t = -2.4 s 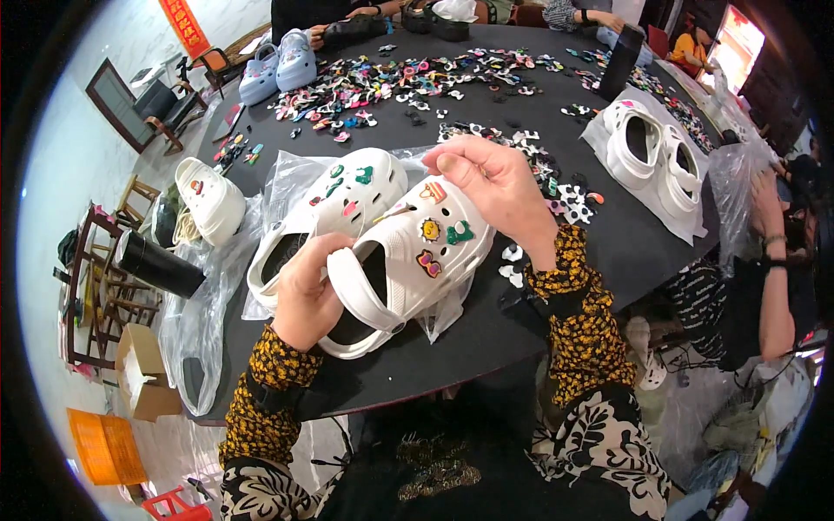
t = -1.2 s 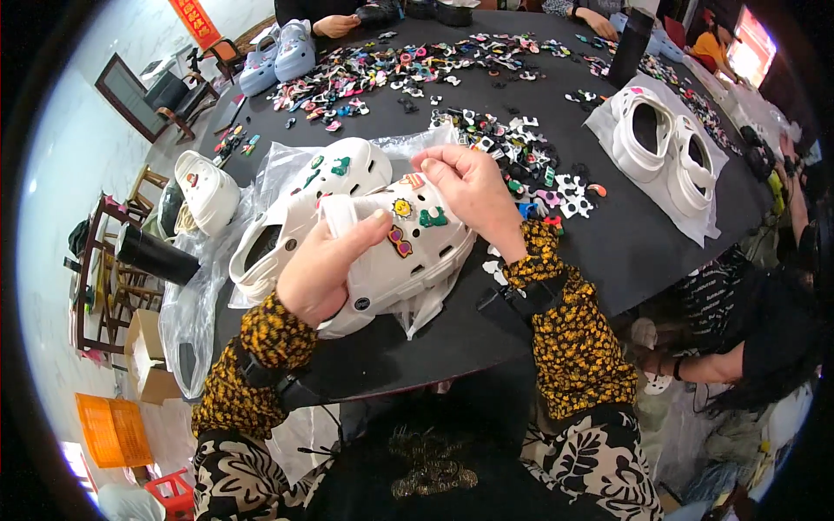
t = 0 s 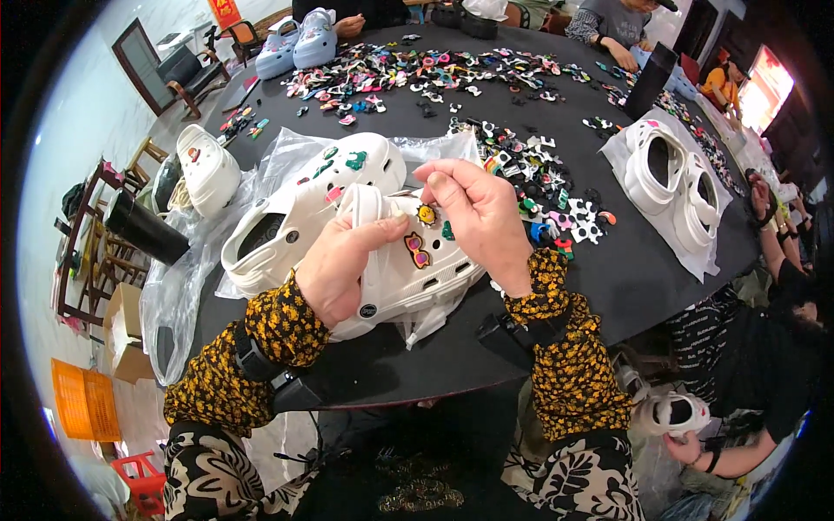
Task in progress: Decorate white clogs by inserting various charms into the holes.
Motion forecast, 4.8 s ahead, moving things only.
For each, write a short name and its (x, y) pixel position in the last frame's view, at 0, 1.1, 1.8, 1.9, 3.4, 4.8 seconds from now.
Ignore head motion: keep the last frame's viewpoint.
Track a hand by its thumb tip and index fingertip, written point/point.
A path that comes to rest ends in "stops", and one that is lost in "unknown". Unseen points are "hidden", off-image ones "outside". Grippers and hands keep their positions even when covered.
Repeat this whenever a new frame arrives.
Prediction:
left hand: (404, 220)/(413, 209) (408, 225)/(415, 210) (414, 228)/(419, 217) (414, 228)/(419, 217) (428, 263)/(438, 235) (385, 354)/(382, 280)
right hand: (432, 177)/(419, 175) (411, 210)/(411, 192) (403, 196)/(429, 202) (402, 197)/(428, 203) (494, 156)/(511, 175) (493, 148)/(506, 176)

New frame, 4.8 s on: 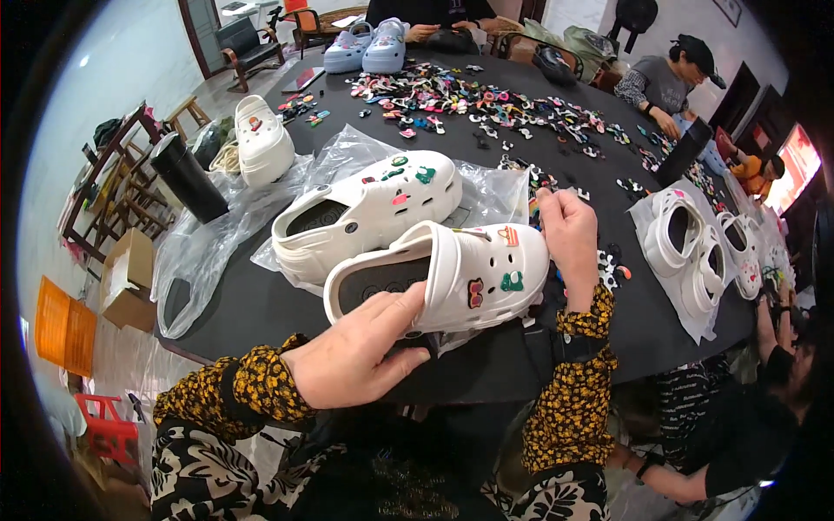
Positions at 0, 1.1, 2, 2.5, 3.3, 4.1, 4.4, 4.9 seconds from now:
white clog with pink sunglasses charm: (440, 277) (406, 290) stops
white clog with red sunglasses charm: (367, 211) (367, 211) (367, 211) (367, 211) (367, 211) (392, 181) (386, 145) (363, 128)
left hand: (418, 353)/(434, 284) (330, 169)/(345, 179) (369, 190)/(394, 191) (370, 195)/(390, 202) (351, 183)/(366, 183) (422, 177)/(428, 185) (399, 147)/(402, 146) (362, 140)/(381, 128)
right hand: (541, 191)/(546, 218) (458, 238)/(456, 200) (430, 206)/(424, 187) (418, 214)/(414, 207) (419, 213)/(411, 200) (423, 228)/(415, 218) (424, 243)/(414, 221) (439, 237)/(436, 221)

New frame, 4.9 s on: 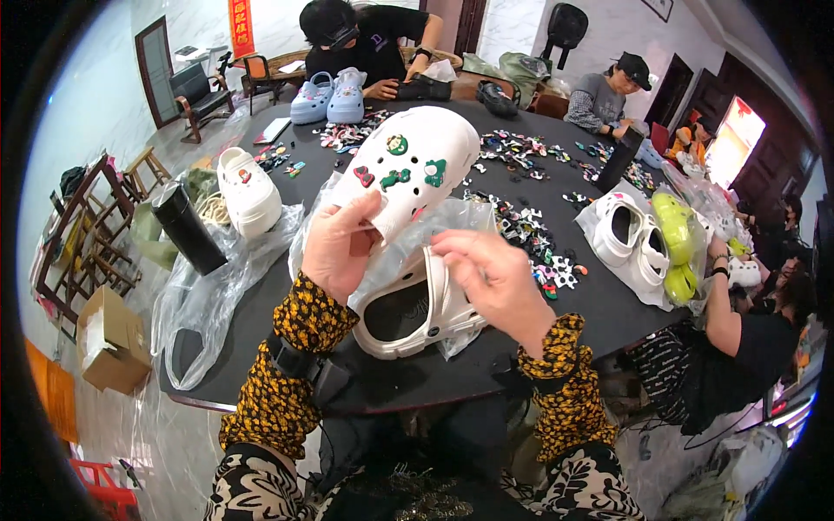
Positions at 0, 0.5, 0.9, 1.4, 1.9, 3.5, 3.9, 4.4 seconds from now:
white clog with red sunglasses charm: (388, 182) (401, 195) (446, 184) (437, 195) (405, 206) (385, 222) (399, 209) (406, 204)
left hand: (369, 190)/(379, 179) (377, 238)/(379, 207) (353, 245)/(361, 213) (359, 247)/(364, 213) (369, 253)/(382, 216) (381, 256)/(384, 212) (373, 268)/(379, 212) (359, 266)/(375, 216)
right hand: (445, 260)/(441, 249) (379, 212)/(394, 211) (349, 226)/(371, 231) (354, 239)/(377, 241) (371, 257)/(395, 260) (378, 208)/(393, 202) (375, 211)/(396, 214) (378, 231)/(395, 230)

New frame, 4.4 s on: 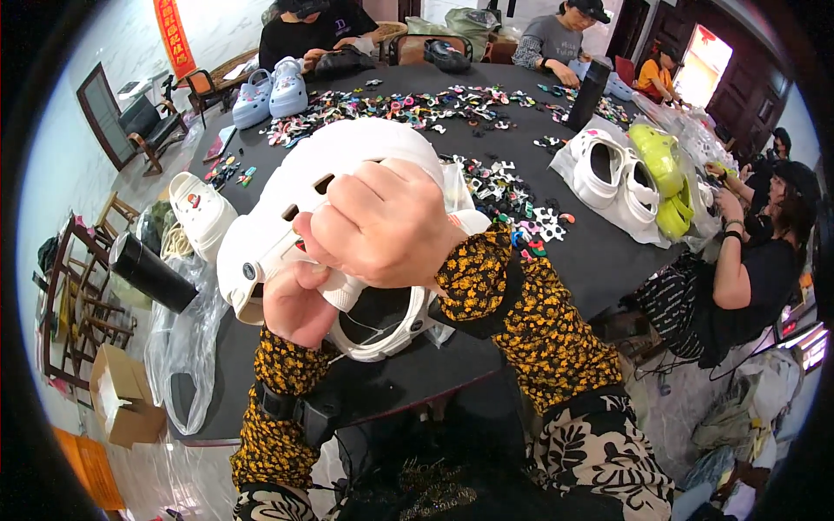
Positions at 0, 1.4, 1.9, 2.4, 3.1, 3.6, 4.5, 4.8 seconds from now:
white clog with red sunglasses charm: (319, 208) (296, 223) (284, 226) (326, 212) (322, 223) (313, 245) (324, 210) (327, 220)
left hand: (316, 272)/(323, 212) (327, 254)/(340, 203) (326, 243)/(338, 208) (321, 184)/(344, 170) (311, 200)/(339, 194) (319, 239)/(333, 223) (283, 207)/(306, 202) (289, 215)/(309, 221)
right hand: (320, 234)/(337, 228) (342, 193)/(365, 191) (333, 221)/(384, 235) (427, 137)/(443, 167) (392, 187)/(404, 167) (392, 210)/(393, 208) (392, 183)/(395, 166) (395, 184)/(402, 180)

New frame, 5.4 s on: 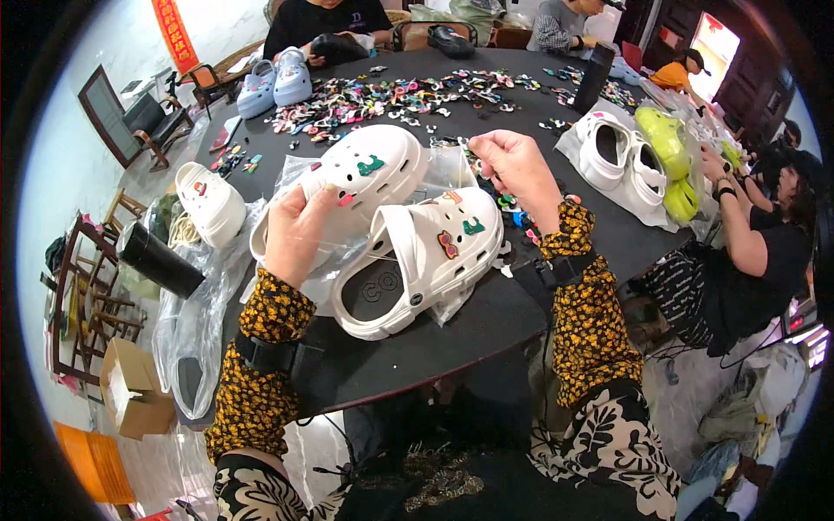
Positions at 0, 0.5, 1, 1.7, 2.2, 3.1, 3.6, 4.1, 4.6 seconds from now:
white clog with red sunglasses charm: (341, 189) (350, 206) stops
left hand: (333, 187)/(344, 183) (356, 219)/(324, 239) (340, 231)/(323, 238) (338, 230)/(319, 240) (351, 228)/(328, 241) (348, 228)/(331, 232) (346, 228)/(331, 232) (343, 227)/(322, 239) (332, 228)/(327, 220)
right hand: (472, 141)/(470, 150) (480, 181)/(489, 192) (478, 193)/(485, 199) (477, 168)/(470, 170) (409, 186)/(427, 200) (493, 144)/(506, 166) (479, 181)/(496, 194) (484, 164)/(504, 182) (493, 184)/(507, 186)

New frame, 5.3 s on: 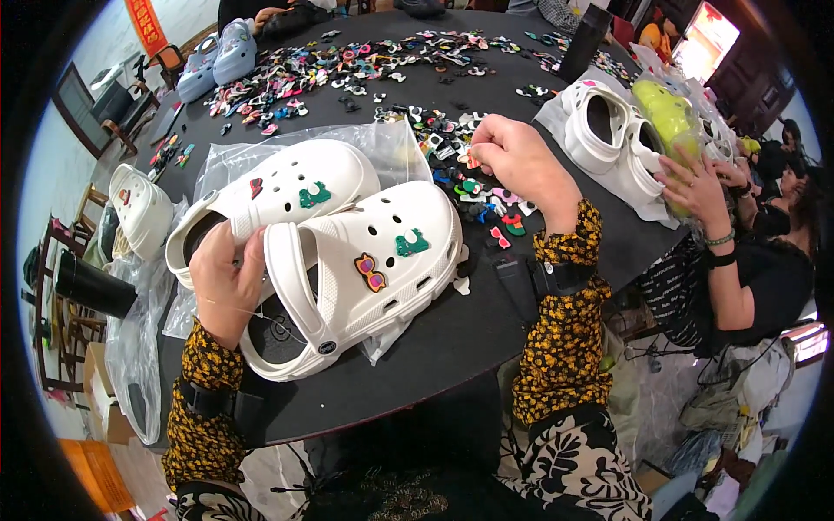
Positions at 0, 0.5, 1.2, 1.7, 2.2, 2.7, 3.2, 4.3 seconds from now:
white clog with red sunglasses charm: (271, 204) (271, 205) (270, 203) (259, 210) (250, 218) (254, 217) (254, 217) (249, 221)
small white and orange charm: (472, 160) (467, 163) (436, 153) (410, 187) (398, 137) (278, 22) (300, 97) (316, 165)
left hand: (259, 232)/(256, 220) (259, 231)/(254, 223) (263, 232)/(252, 233) (273, 225)/(262, 250) (278, 223)/(277, 234) (293, 240)/(279, 258) (295, 241)/(282, 252) (299, 246)/(288, 254)
right hand: (476, 147)/(478, 146) (473, 151)/(472, 150) (442, 143)/(426, 141) (420, 179)/(406, 169) (423, 159)/(403, 142) (282, 28)/(281, 19) (302, 100)/(305, 95) (326, 165)/(324, 156)

